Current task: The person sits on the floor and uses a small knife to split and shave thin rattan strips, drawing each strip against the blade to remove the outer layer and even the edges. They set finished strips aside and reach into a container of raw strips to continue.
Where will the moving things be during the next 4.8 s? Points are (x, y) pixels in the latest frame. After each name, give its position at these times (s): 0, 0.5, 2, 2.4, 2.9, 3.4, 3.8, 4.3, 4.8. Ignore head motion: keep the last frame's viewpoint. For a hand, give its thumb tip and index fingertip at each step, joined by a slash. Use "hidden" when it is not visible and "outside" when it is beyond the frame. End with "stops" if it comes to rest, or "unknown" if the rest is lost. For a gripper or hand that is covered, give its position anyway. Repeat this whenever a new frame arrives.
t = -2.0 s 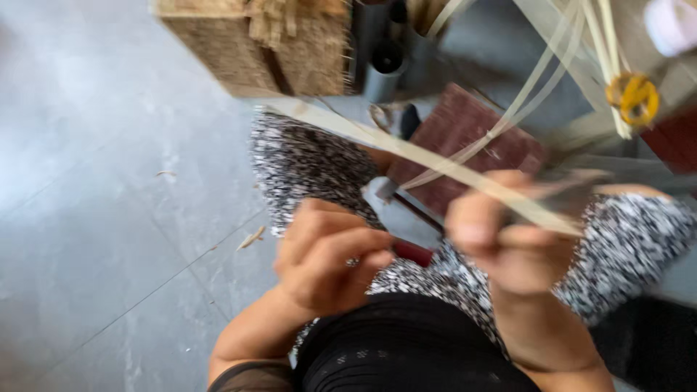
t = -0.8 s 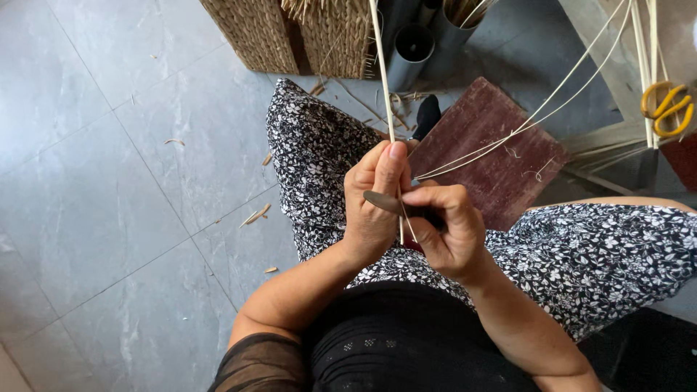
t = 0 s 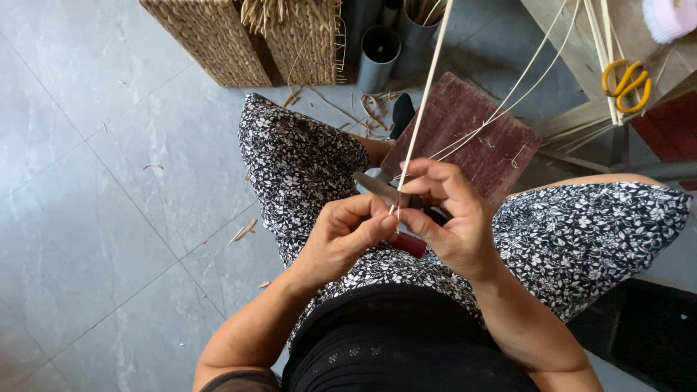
small black-handled knife: (405, 200) (420, 205) (450, 175) (469, 165) (475, 162) (472, 164) (572, 156) (481, 187) (520, 143)
thin rattan strip: (426, 93) (449, 93) (521, 87) (486, 140) (482, 145) (463, 167) (470, 145) (452, 139) (400, 121)
left hand: (387, 218)/(392, 236) (411, 227)/(399, 239) (418, 195)/(419, 222) (393, 230)/(390, 254) (377, 246)/(391, 263) (432, 200)/(444, 215) (413, 210)/(426, 218) (419, 191)/(428, 188) (384, 168)/(395, 158)
right hand: (403, 215)/(411, 171) (418, 217)/(412, 177) (444, 189)/(447, 164) (463, 177)/(465, 161) (467, 174)/(470, 153) (464, 175)/(469, 151) (614, 106)/(609, 87) (464, 158)/(458, 169) (518, 103)/(508, 101)

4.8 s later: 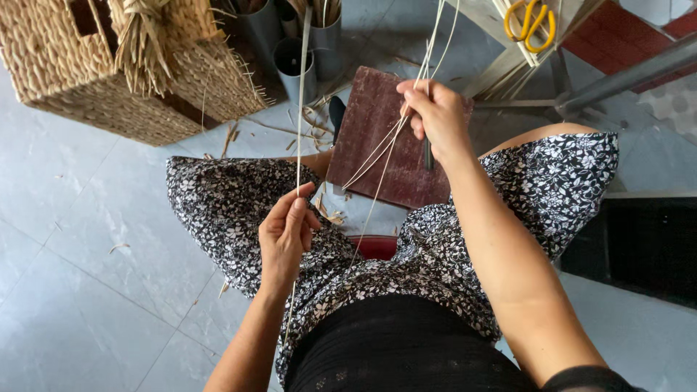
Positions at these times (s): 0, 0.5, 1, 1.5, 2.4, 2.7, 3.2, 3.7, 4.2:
small black-handled knife: (428, 128) (447, 77) (401, 170) (420, 159) (539, 74) (495, 115) (428, 137) (465, 122) (387, 180)
thin rattan strip: (300, 152) (317, 145) (352, 142) (372, 142) (358, 175) (328, 114) (404, 105) (437, 90) (417, 96)
left hand: (300, 204)/(310, 188) (313, 192)/(320, 177) (341, 174)/(354, 165) (342, 185)/(354, 184) (362, 180)/(374, 181) (324, 119)/(328, 106) (322, 138)/(329, 133) (314, 171)/(319, 161) (363, 174)/(369, 178)
right hand: (410, 92)/(403, 92) (435, 53)/(437, 47) (383, 162)/(355, 129) (402, 145)/(377, 120) (584, 34)/(570, 30) (515, 70)/(497, 68) (429, 123)/(408, 100) (469, 101)/(446, 79) (383, 188)/(366, 162)

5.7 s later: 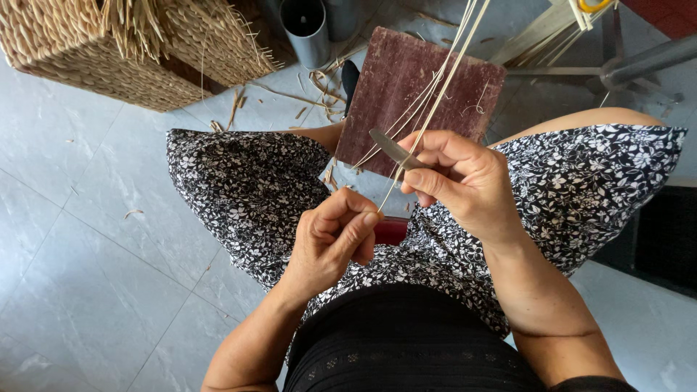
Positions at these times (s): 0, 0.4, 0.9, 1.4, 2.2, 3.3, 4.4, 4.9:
small black-handled knife: (419, 169) (419, 174) (414, 179) (507, 155) (433, 206) (451, 184) (685, 134) (666, 107)
thin rattan strip: (438, 100) (454, 94) (433, 93) (479, 113) (445, 106) (458, 128) (389, 124) (342, 34)
left hand: (373, 214)/(374, 221) (375, 206)/(374, 196) (385, 188)/(383, 190) (372, 212)/(370, 213) (362, 217)/(366, 213) (356, 231)/(355, 239) (324, 211)/(326, 218) (332, 50)/(338, 56)
right hand: (408, 174)/(404, 147) (413, 180)/(404, 159) (400, 190)/(409, 164) (508, 130)/(507, 116) (429, 204)/(406, 162) (440, 173)/(417, 168) outside (696, 74)/(688, 58)

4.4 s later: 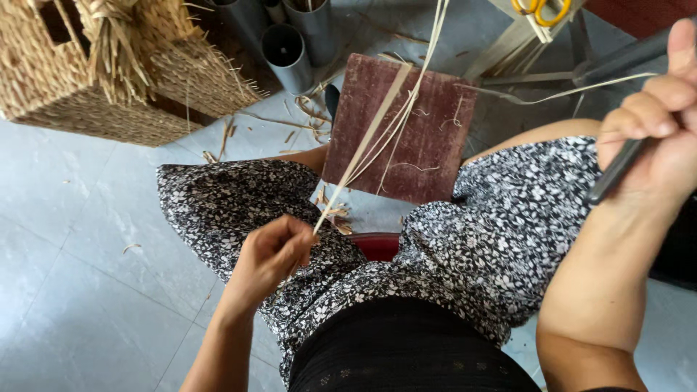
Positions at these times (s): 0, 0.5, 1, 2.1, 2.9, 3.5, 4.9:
small black-handled knife: (643, 136) (620, 113) (616, 102) (619, 118) (573, 118) (618, 58) (582, 44)
thin rattan strip: (365, 147) (317, 64) outside hidden hidden hidden hidden
small bunch of rattan strips: (414, 94) (414, 94) (414, 94) (427, 68) (522, 59) (530, 80) (555, 9)
left hand: (309, 236)/(312, 242) (308, 80)/(315, 85) (309, 1)/(312, 4) (437, 81)/(419, 50) (483, 121)/(500, 127) (441, 189)/(455, 203) (500, 84)/(509, 89)
right hand: (688, 80)/(681, 53) (643, 82)/(633, 67) (641, 79)/(622, 52) (641, 97)/(624, 83) (559, 95)/(540, 67) (605, 17)/(598, 14) (547, 26)/(531, 24)

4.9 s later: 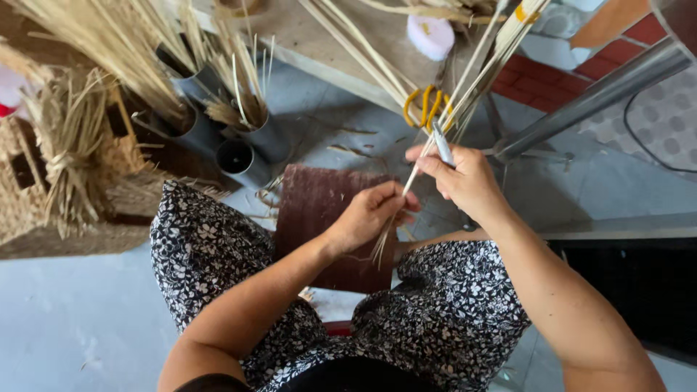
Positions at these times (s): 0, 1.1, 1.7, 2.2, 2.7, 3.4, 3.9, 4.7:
small black-handled knife: (452, 169) (397, 171) (381, 202) (353, 216) (369, 205) (362, 210) (367, 207) (385, 206)
small bunch of rattan strips: (433, 136) (363, 137) (344, 140) stops
thin rattan strip: hidden (334, 147) (334, 153) (384, 130) (399, 138) (379, 118) (391, 131) (403, 129)
left hand: (402, 197)/(413, 199) (333, 183)/(337, 183) (305, 204)/(314, 196) (305, 214)/(312, 205) (282, 222)/(289, 218) (309, 197)/(316, 193) (308, 208)/(317, 202) (315, 208)/(323, 205)
right hand: (420, 158)/(411, 154) (370, 153)/(374, 157) (367, 180)/(344, 142) (337, 200)/(319, 178) (355, 190)/(340, 172) (353, 206)/(356, 178) (360, 200)/(349, 173) (377, 193)/(362, 158)

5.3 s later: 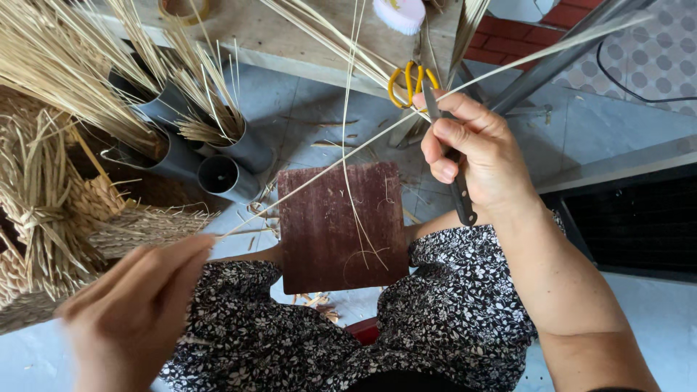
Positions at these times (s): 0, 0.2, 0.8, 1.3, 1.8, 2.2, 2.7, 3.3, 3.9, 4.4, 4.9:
small black-handled knife: (449, 152) (459, 144) (413, 171) (451, 146) (374, 207) (389, 202) (407, 186) (444, 156) (400, 191) (469, 137) (441, 151)
thin rattan strip: (419, 111) (355, 145) (305, 193) (302, 222) (308, 224) (309, 230) (303, 235) (304, 235) (297, 237) (290, 238) (300, 210)
left hand: (198, 251)/(197, 239) (113, 311)/(112, 285) (288, 236)/(281, 196) (317, 217)/(328, 217) (330, 211)/(341, 205) (327, 217)/(341, 218) (323, 222)/(337, 227) (319, 226)/(333, 231) (316, 220)/(330, 224) (307, 222)/(322, 225) (302, 217)/(314, 206)
right hand: (443, 122)/(422, 102) (457, 110)/(436, 89) (401, 147)/(377, 132) (450, 110)/(430, 93) (360, 201)/(335, 179) (372, 182)/(350, 175) (390, 166)/(368, 157) (442, 123)/(427, 112) (377, 170)/(353, 149) (471, 97)/(449, 77) (429, 119)/(409, 94)

